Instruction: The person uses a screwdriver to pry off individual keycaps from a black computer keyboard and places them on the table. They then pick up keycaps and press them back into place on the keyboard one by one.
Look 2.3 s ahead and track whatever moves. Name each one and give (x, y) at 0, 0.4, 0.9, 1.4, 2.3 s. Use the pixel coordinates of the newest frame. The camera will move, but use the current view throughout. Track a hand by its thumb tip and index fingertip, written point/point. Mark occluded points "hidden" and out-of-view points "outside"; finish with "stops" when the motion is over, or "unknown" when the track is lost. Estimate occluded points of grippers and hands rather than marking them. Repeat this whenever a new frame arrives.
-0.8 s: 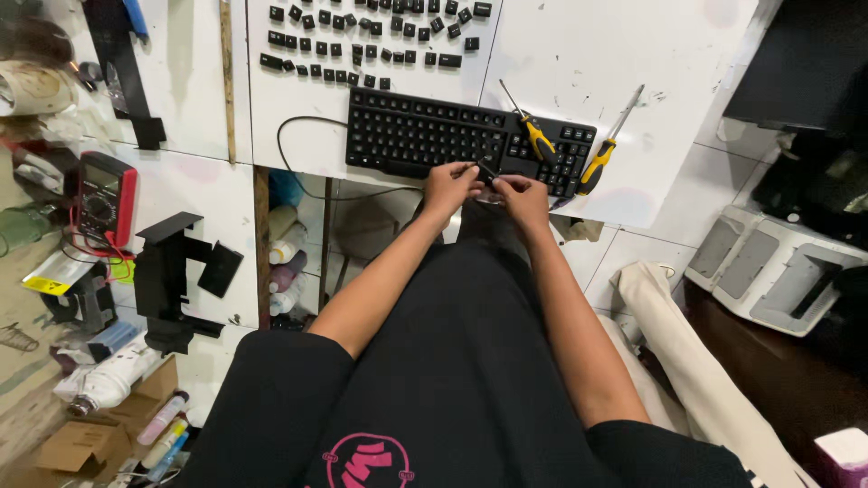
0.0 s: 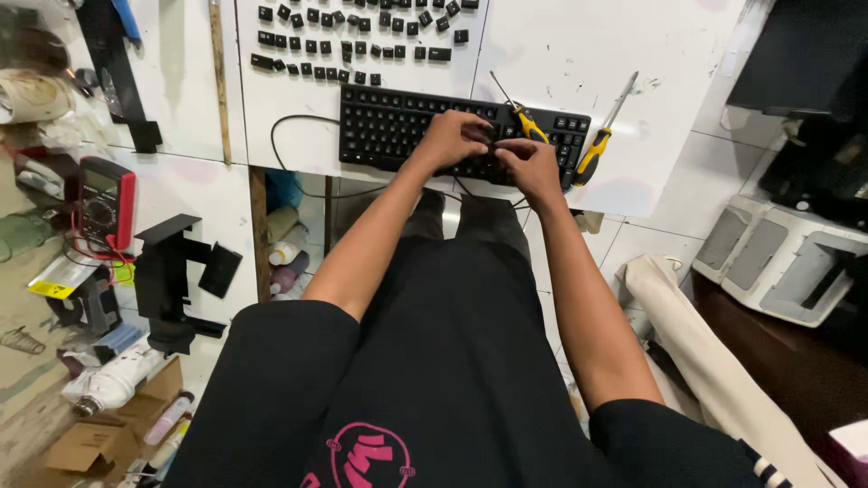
left hand: (487, 150)/(490, 125) (472, 150)/(471, 137) (473, 154)/(475, 146) (472, 155)/(473, 150) (471, 153)/(469, 148)

